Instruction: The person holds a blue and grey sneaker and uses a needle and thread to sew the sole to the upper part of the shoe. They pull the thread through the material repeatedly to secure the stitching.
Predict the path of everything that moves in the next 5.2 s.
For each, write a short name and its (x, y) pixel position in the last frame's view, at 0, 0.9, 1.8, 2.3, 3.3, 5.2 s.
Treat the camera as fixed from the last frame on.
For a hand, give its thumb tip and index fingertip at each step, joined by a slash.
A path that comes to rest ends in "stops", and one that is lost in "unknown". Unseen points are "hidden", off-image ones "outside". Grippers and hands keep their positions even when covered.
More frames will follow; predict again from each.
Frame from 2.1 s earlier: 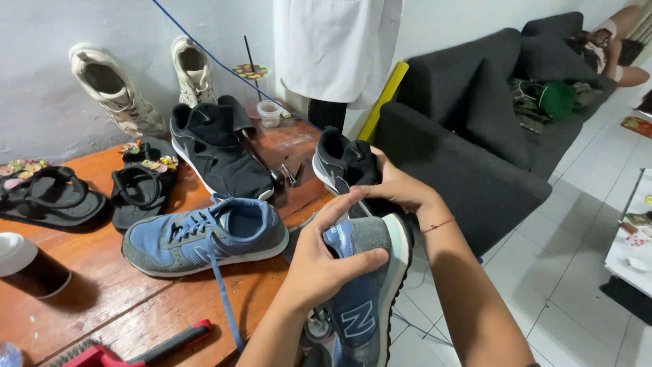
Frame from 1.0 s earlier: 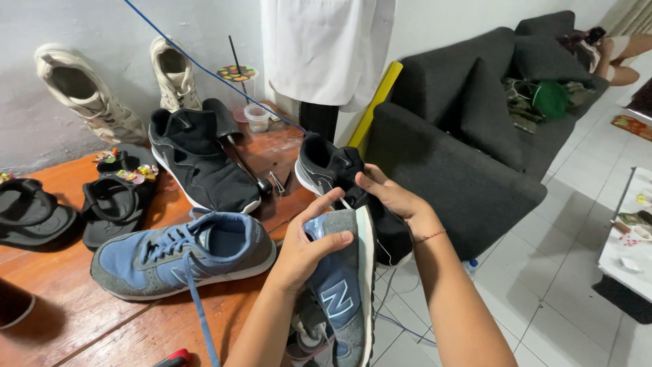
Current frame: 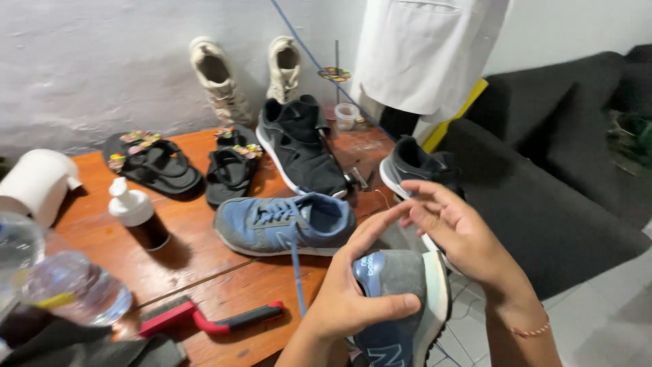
blue and grey sneaker: (397, 311) outside outside outside outside outside
thin bent metal wire needle: (399, 219) hidden outside outside outside outside
left hand: (413, 300)/(398, 212) outside outside outside outside outside
right hand: (417, 205)/(401, 189) outside outside outside outside outside

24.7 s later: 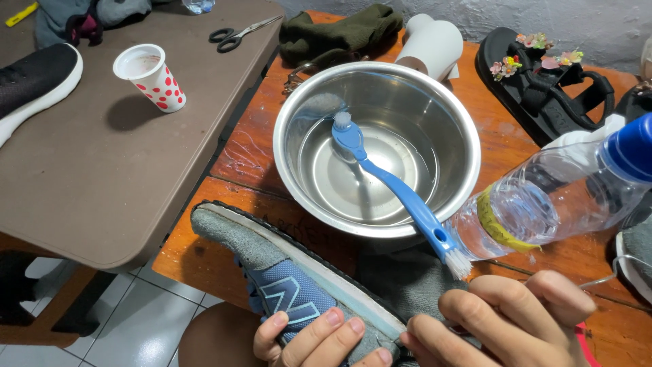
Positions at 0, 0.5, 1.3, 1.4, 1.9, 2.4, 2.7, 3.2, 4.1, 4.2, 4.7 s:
thin bent metal wire needle: (509, 309) (508, 306) (505, 303) (505, 303) (505, 304) (522, 328) (512, 305) (500, 298) (515, 315) (516, 320) (525, 299)
left hand: (385, 364)/(385, 344) (384, 364)/(384, 344) (384, 359)/(383, 343) (385, 360)/(383, 342) (383, 361)/(383, 342) (383, 360)/(384, 340) (379, 358)/(383, 341) (379, 358)/(383, 340) (383, 358)/(383, 340) (384, 360)/(385, 340) (386, 348)/(389, 336)
right hand: (423, 317)/(427, 322) (412, 314)/(429, 326) (407, 319)/(417, 327) (406, 317)/(418, 328) (407, 317)/(421, 325) (429, 318)/(431, 335) (406, 309)/(425, 320) (406, 302)/(427, 317) (415, 314)/(433, 333) (369, 318)/(365, 312) (418, 302)/(434, 305)

